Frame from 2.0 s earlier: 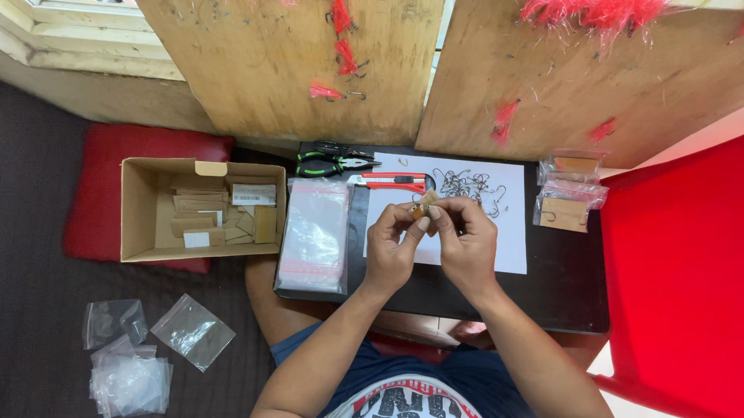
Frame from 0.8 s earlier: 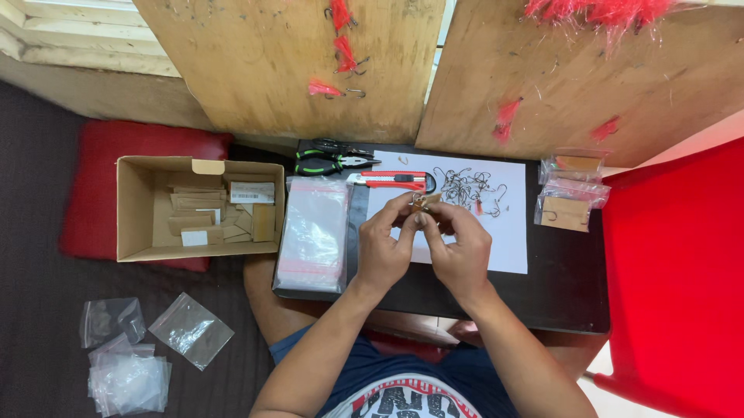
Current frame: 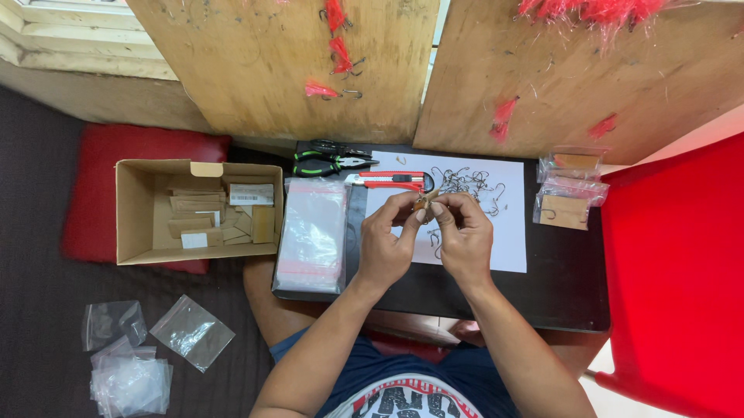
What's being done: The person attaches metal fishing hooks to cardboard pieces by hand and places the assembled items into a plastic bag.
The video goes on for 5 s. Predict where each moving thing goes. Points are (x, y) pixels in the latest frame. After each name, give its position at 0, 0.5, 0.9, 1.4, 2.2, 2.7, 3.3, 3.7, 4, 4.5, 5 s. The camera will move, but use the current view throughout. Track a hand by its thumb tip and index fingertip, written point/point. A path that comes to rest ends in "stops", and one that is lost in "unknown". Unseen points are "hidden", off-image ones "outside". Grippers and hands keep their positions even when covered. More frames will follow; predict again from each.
small brown cardboard piece: (425, 204) (418, 197) (417, 199) (413, 208) (416, 217) (418, 221) (419, 224) (419, 228) (419, 229) (421, 238) (420, 241)
metal fishing hook with leader line: (423, 203) (418, 199) (417, 198) (421, 200) (425, 204) (427, 209) (427, 211) (427, 216) (428, 219) (429, 224) (429, 226)
left hand: (425, 210)/(424, 194) (414, 204)/(411, 189) (419, 209)/(410, 192) (410, 204)/(400, 187) (412, 212)/(410, 191) (415, 217)/(415, 199) (423, 225)/(414, 205) (419, 219)/(416, 205) (420, 224)/(418, 212) (425, 233)/(420, 218) (425, 239)/(422, 222)
right hand: (434, 202)/(432, 202) (425, 198)/(422, 203) (421, 196)/(422, 207) (434, 207)/(432, 213) (439, 207)/(434, 201) (442, 209)/(436, 201) (444, 212)/(439, 203) (439, 216)/(432, 204) (441, 219)/(433, 210) (448, 219)/(441, 218) (445, 223)/(439, 219)

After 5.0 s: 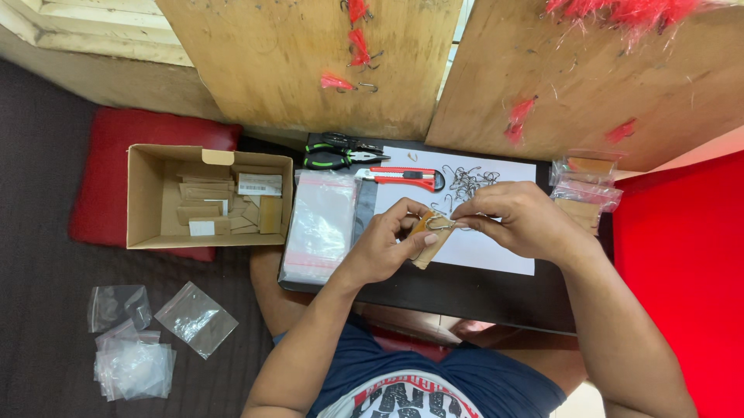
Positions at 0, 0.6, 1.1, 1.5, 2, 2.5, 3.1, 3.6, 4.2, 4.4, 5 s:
small brown cardboard piece: (432, 238) (435, 240) (430, 228) (435, 221) (437, 221) (434, 229) (444, 234) (440, 216) (417, 193) (414, 193) (444, 207)
metal fishing hook with leader line: (442, 224) (442, 220) (433, 210) (435, 210) (440, 215) (435, 226) (445, 231) (443, 226) (434, 220) (435, 218) (445, 204)
left hand: (437, 236)/(434, 220) (439, 230)/(439, 228) (427, 212)/(425, 216) (433, 215)/(431, 209) (425, 209)/(428, 201) (425, 212)/(427, 207) (437, 223)/(435, 215) (430, 206)/(427, 201) (397, 180)/(395, 183) (393, 182)/(388, 188) (441, 205)/(438, 202)
right hand: (459, 221)/(452, 217) (455, 205)/(454, 205) (447, 213)/(439, 214) (442, 210)/(434, 223) (452, 208)/(447, 228) (452, 209)/(436, 225) (448, 200)/(435, 211) (462, 188)/(446, 189) (440, 229)/(434, 229) (439, 229)/(435, 229) (445, 222)/(452, 234)

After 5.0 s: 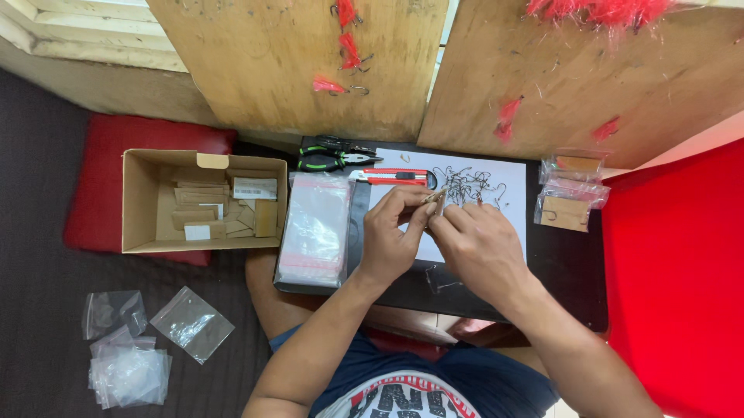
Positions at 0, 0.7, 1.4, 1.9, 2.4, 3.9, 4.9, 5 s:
small brown cardboard piece: (435, 204) (447, 222) (442, 241) (446, 245) (443, 246) stops
metal fishing hook with leader line: (436, 201) (451, 214) (445, 223) (449, 224) (445, 221) (440, 218) (445, 223) (445, 224)
left hand: (431, 202)/(429, 199) (444, 226)/(442, 217) (442, 237)/(441, 225) (445, 236)/(443, 227) (446, 236)/(440, 227) (440, 227)/(435, 218) (441, 235)/(441, 223) (440, 233)/(439, 222)
right hand: (437, 219)/(443, 230) (449, 233)/(458, 199) (459, 222)/(461, 214) (460, 211)/(463, 211) (454, 207)/(462, 205) (447, 202)/(450, 201) (453, 206)/(463, 216) (454, 210)/(462, 216)

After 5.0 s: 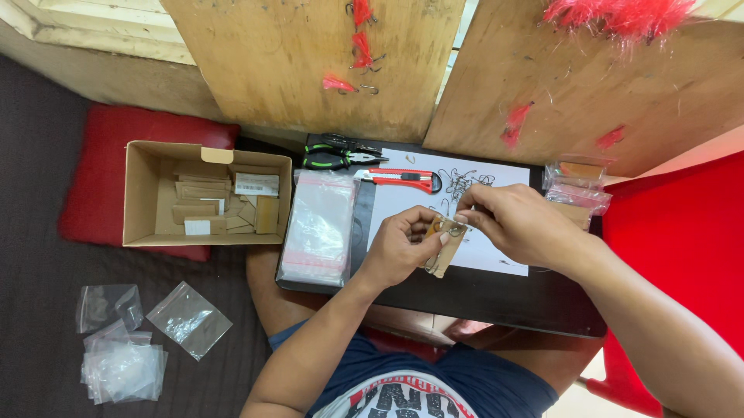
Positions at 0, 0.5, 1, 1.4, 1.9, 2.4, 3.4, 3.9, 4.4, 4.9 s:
small brown cardboard piece: (445, 247) (441, 249) (442, 251) (444, 227) (444, 226) (444, 221) (429, 216) (432, 222) (435, 228) (438, 229)
metal fishing hook with leader line: (452, 226) (450, 226) (450, 226) (448, 208) (447, 205) (449, 204) (434, 196) (443, 204) (446, 211) (447, 211)
left hand: (447, 236)/(446, 225) (447, 236)/(447, 224) (446, 237)/(447, 228) (446, 216)/(446, 205) (444, 209)/(444, 201) (440, 207)/(441, 196) (423, 197)/(422, 189) (436, 211)/(434, 195) (437, 228)/(444, 207) (438, 230)/(446, 209)
right hand: (463, 213)/(470, 219) (472, 220)/(480, 222) (469, 218)/(470, 221) (460, 197)/(465, 203) (458, 197)/(462, 202) (462, 192)/(460, 198) (453, 194)/(439, 188) (459, 201)/(454, 197) (459, 203)/(454, 201) (462, 203)/(458, 202)

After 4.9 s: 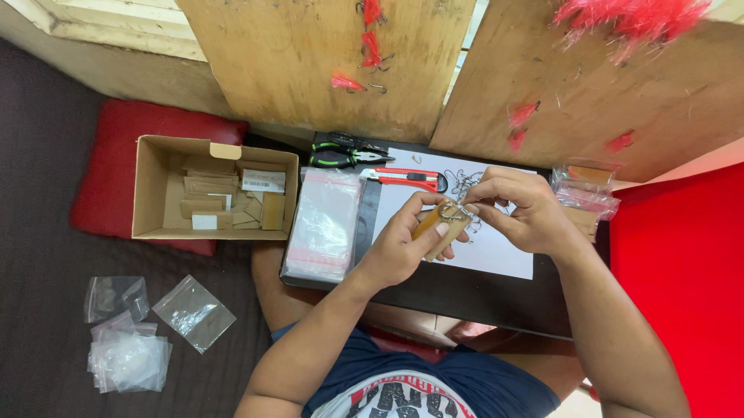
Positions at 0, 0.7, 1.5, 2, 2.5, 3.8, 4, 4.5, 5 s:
small brown cardboard piece: (443, 229) (440, 224) (444, 223) (445, 225) (446, 230) (435, 202) (430, 200) (421, 172) (429, 180)
metal fishing hook with leader line: (452, 211) (449, 211) (448, 206) (449, 210) (451, 211) (434, 193) (428, 189) (423, 188) (430, 190)
left hand: (443, 230)/(451, 209) (441, 223)/(448, 203) (437, 222)/(448, 201) (439, 222)/(447, 206) (441, 213)/(447, 209) (444, 201)/(450, 196) (433, 190)/(442, 198) (416, 161)/(427, 151) (434, 186)/(432, 170)
right hand: (467, 203)/(463, 202) (464, 208)/(464, 205) (458, 206)/(465, 210) (469, 199)/(467, 208) (469, 198)/(467, 200) (447, 202)/(435, 212) (445, 201)/(429, 217) (430, 214)/(427, 206) (441, 210)/(440, 203)

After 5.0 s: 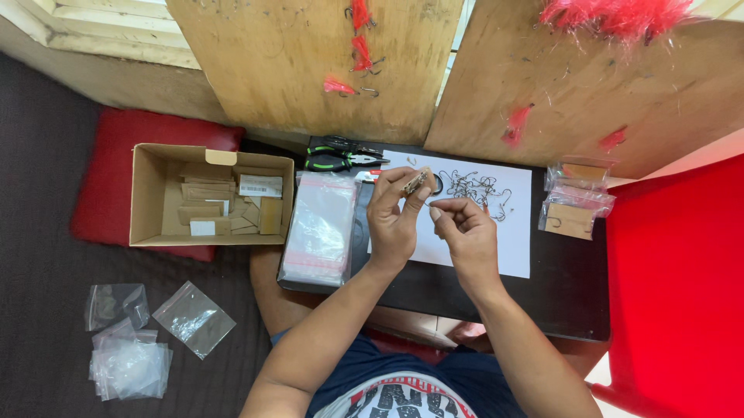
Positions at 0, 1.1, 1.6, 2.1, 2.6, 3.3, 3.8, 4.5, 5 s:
small brown cardboard piece: (421, 182) (431, 189) (436, 205) (437, 202) (433, 209) (428, 213) (429, 215) (427, 206) (427, 193)
metal fishing hook with leader line: (422, 192) (435, 197) (437, 196) (446, 199) (444, 208) (443, 209) (443, 211) (440, 206) (428, 192)
left hand: (425, 187)/(423, 172) (429, 202)/(435, 180) (439, 205)/(440, 197) (436, 205)/(437, 199) (426, 212)/(430, 207) (424, 214)/(427, 210) (422, 217)/(425, 217) (422, 207)/(422, 205) (423, 196)/(420, 181)
right hand: (434, 211)/(434, 204) (445, 204)/(449, 197) (448, 206)/(444, 202) (461, 198)/(453, 205) (458, 204)/(455, 219) (463, 205)/(458, 219) (464, 208)/(457, 223) (460, 209)/(451, 221) (440, 200)/(433, 207)

